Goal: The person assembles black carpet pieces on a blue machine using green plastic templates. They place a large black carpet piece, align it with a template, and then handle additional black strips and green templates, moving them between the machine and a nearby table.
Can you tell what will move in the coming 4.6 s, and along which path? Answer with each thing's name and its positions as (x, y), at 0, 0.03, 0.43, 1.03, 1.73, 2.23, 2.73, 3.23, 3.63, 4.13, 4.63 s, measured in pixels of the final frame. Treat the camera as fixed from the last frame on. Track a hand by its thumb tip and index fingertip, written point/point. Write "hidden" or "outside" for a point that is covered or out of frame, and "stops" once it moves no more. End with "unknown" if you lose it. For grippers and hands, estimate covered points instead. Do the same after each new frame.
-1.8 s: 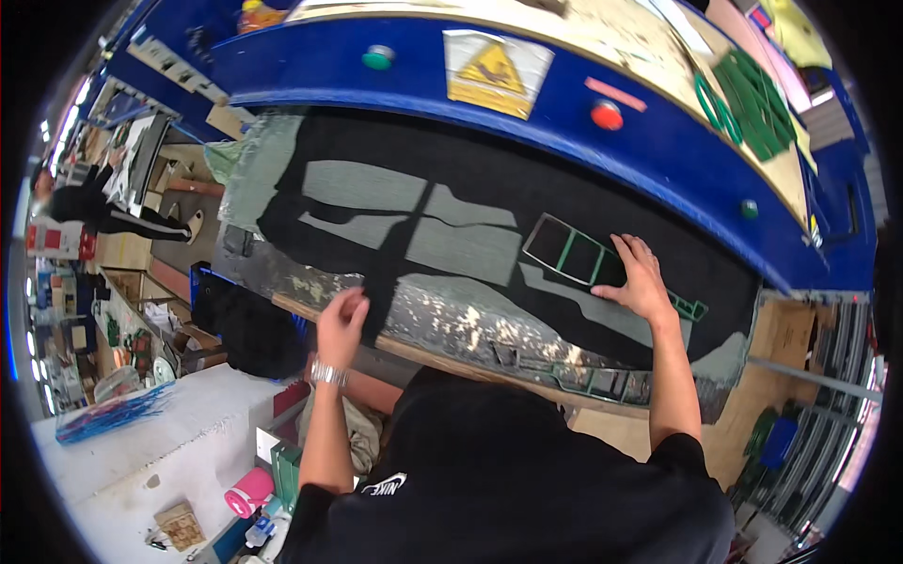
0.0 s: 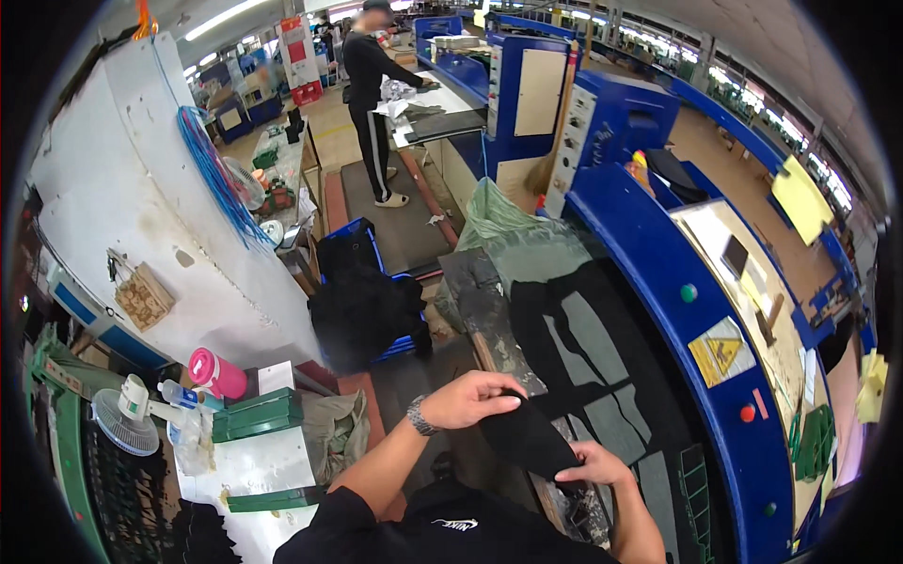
black fabric strip: (529, 434) (520, 428) (509, 410) (549, 406) (571, 392) (570, 375) (567, 399) (536, 420) (452, 436) (356, 495) (300, 536)
left hand: (520, 408)/(529, 404) (504, 397)/(513, 394) (444, 381)/(450, 377) (456, 410)/(458, 411) (502, 394)/(504, 386) (573, 407)/(576, 394) (547, 434)/(544, 432) (474, 481)/(477, 475) (418, 496)/(421, 492) (350, 537)/(356, 532) outside
right hand: (558, 476)/(560, 467) (557, 477)/(557, 471) (624, 442)/(628, 447) (629, 383)/(639, 379) (641, 364)/(653, 350) (632, 353)/(641, 337) (635, 365)/(644, 354) (610, 352)/(615, 339) (523, 337)/(525, 326) (381, 385)/(386, 380) (257, 468)/(259, 459)

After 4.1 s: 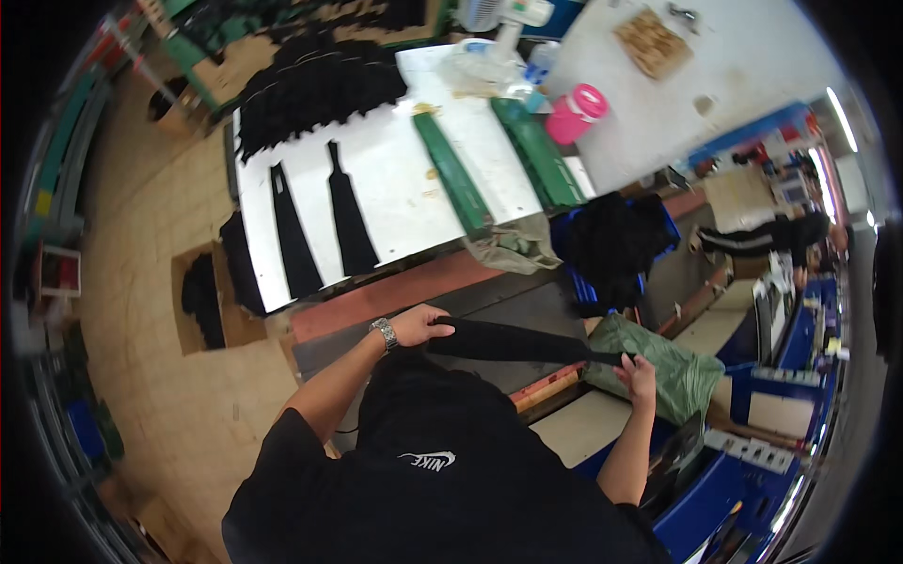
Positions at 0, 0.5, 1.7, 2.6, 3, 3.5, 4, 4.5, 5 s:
black fabric strip: (519, 344) (423, 253) (349, 206) (349, 206) hidden hidden hidden hidden hidden
left hand: (453, 333)/(452, 332) (366, 319)/(367, 320) (379, 334)/(375, 332) (348, 262)/(353, 268) (464, 344)/(458, 343) (537, 506)/(542, 507) (535, 507)/(547, 511) (531, 486)/(548, 485) (550, 495)/(554, 494)
right hand: (624, 355)/(629, 360) (495, 179)/(505, 181) (427, 268)/(429, 265) (405, 462)/(403, 466) (428, 549)/(431, 555) (422, 559)/outside (415, 560)/outside outside outside

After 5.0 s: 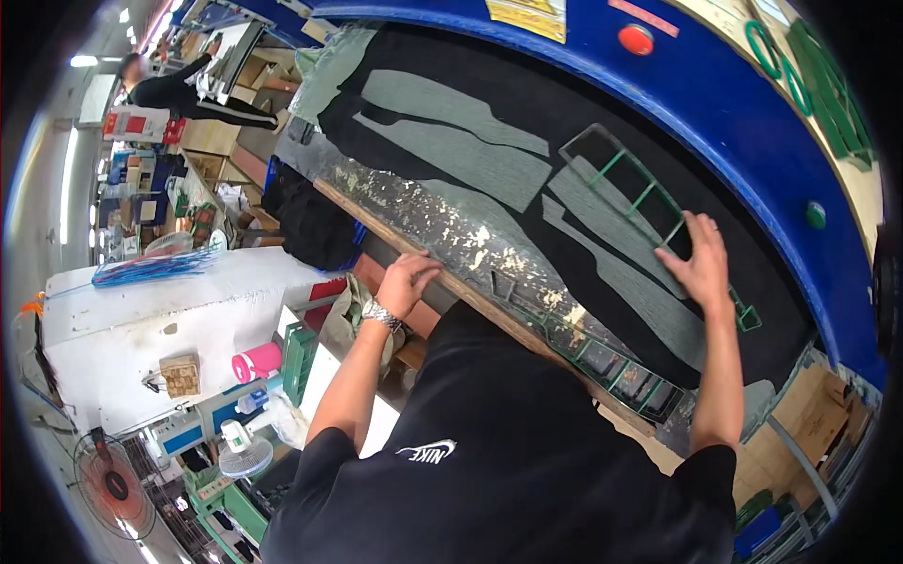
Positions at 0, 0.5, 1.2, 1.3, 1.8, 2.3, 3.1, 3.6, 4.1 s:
large black fabric sheet: (550, 134) (550, 134) (550, 134) (550, 134) (545, 127) (542, 131) (544, 137) (548, 136) (505, 99)
green ladder-shaped cutting template: (656, 219) (420, 211) (404, 207) stops
left hand: (434, 274)/(435, 262) (318, 209)/(321, 198) (331, 173)/(338, 159) (330, 169)/(337, 157) (344, 97)/(348, 90) (364, 94)/(352, 98) (365, 89)/(354, 96) (363, 89)/(352, 94) (376, 84)/(371, 86)
right hand: (663, 254)/(685, 213) (408, 230)/(422, 195) (481, 228)/(497, 210) (587, 251)/(603, 245) (749, 342)/(736, 348) (751, 343)/(739, 354) (742, 339)/(736, 346) (738, 334)/(729, 341) (725, 303)/(721, 307)

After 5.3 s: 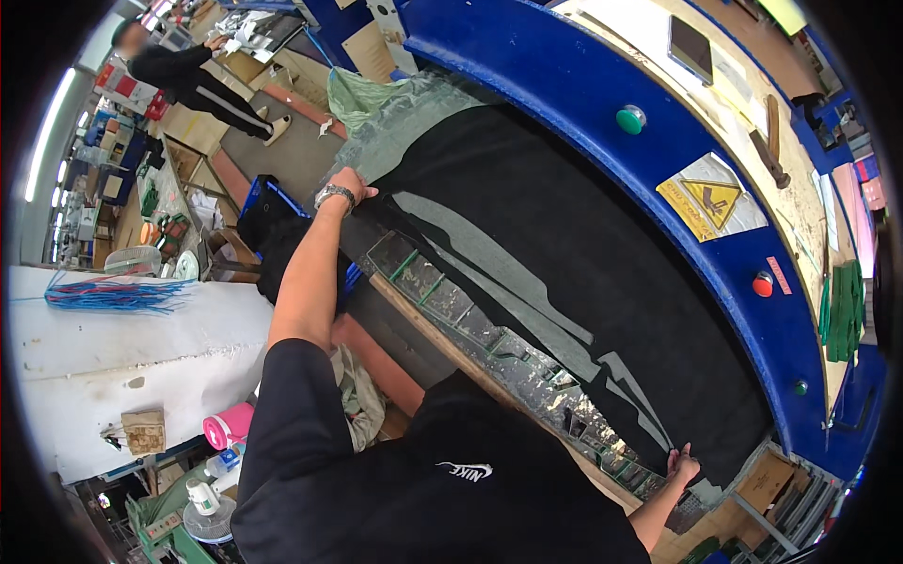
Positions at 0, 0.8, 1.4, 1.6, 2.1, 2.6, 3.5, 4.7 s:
large black fabric sheet: (578, 275) (585, 277) (567, 228) (562, 244) (574, 250) (563, 246) (614, 311) (632, 311)
left hand: (375, 196)/(362, 190) (370, 209)/(364, 206) (402, 177)/(394, 164) (425, 151)/(417, 141) (469, 123)/(459, 123) (468, 141)/(463, 118) (435, 182)/(437, 155) (627, 388)/(639, 359)
right hand: (689, 442)/(686, 449) (676, 444)/(681, 457) (636, 334)/(668, 313) (632, 334)/(660, 312) unknown

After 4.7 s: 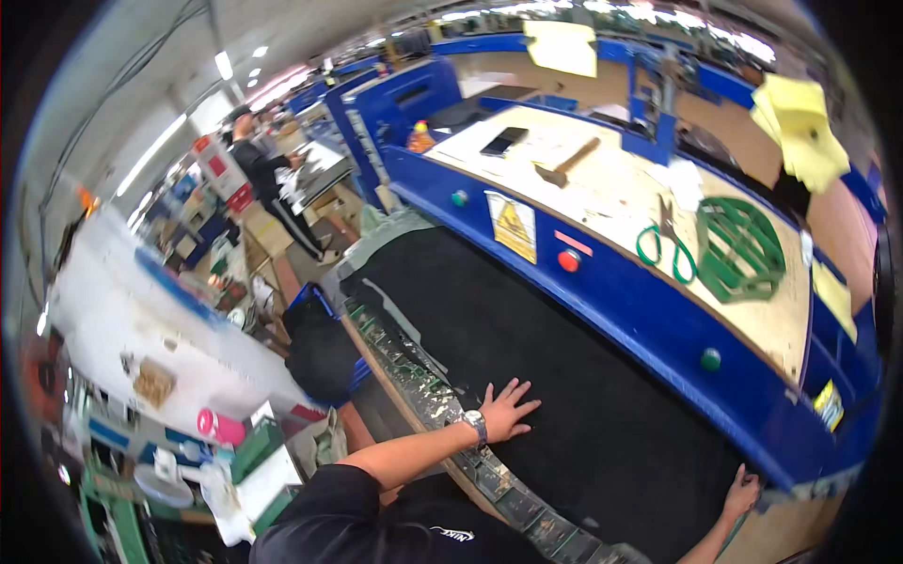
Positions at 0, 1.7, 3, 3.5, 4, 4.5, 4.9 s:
large black fabric sheet: (550, 374) (544, 370) (508, 344) stops
green ladder-shaped cutting template: (405, 374) (405, 374) (380, 359) (464, 318) (445, 318) (436, 322) (437, 318)
left hand: (529, 429)/(540, 401) (487, 446)/(501, 434) (333, 356)/(338, 358) (354, 302)/(354, 298) (387, 295)/(390, 276) (386, 300)/(397, 268) (385, 297)/(399, 264)
right hand: (742, 472)/(747, 481) (714, 540)/(731, 542) (371, 360)/(377, 360) (455, 338)/(456, 334) (437, 332)/(436, 328) (477, 364)/(495, 345) (484, 359)/(498, 342)

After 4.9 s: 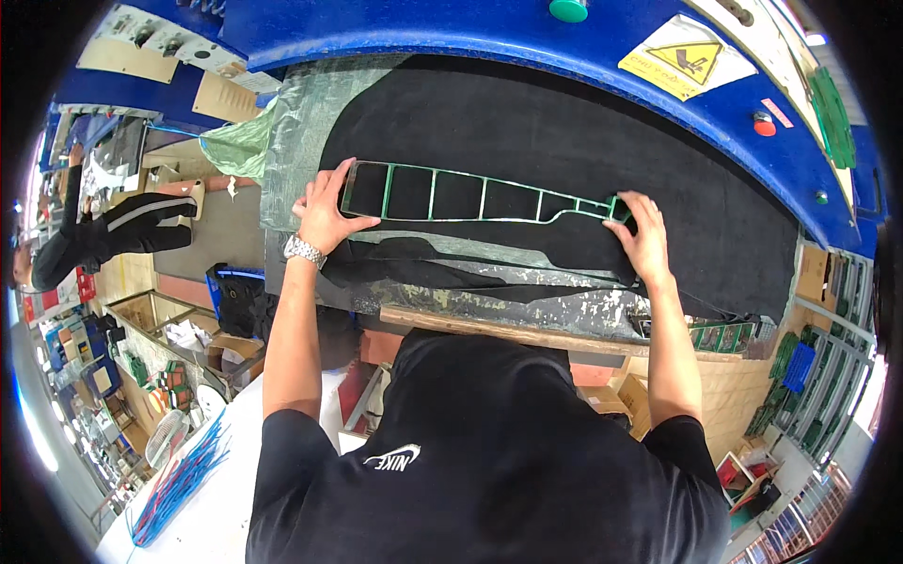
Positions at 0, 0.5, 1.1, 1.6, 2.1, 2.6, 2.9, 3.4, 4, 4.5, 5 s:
green ladder-shaped cutting template: (705, 336) (705, 336) (705, 336) (705, 336) (747, 355) (772, 375) (703, 339) (457, 152) (465, 148) (487, 149) (485, 153)
left hand: (371, 226)/(352, 161) (375, 226)/(355, 162) (367, 221)/(346, 174) (362, 218)/(322, 171) (542, 338)/(536, 303) (535, 332)/(530, 310) (479, 287)/(477, 266) (340, 179)/(333, 162) (353, 145)/(353, 131) (360, 145)/(352, 133) (353, 147)/(347, 138)
right hand: (612, 223)/(622, 196) (612, 232)/(623, 204) (618, 245)/(639, 215) (719, 360)/(727, 356) (709, 322)/(711, 333) (729, 328)/(722, 338) (704, 288)/(694, 298) (573, 137)/(571, 154) (549, 148)/(549, 164) (634, 185)/(640, 185) (635, 189)/(636, 187)

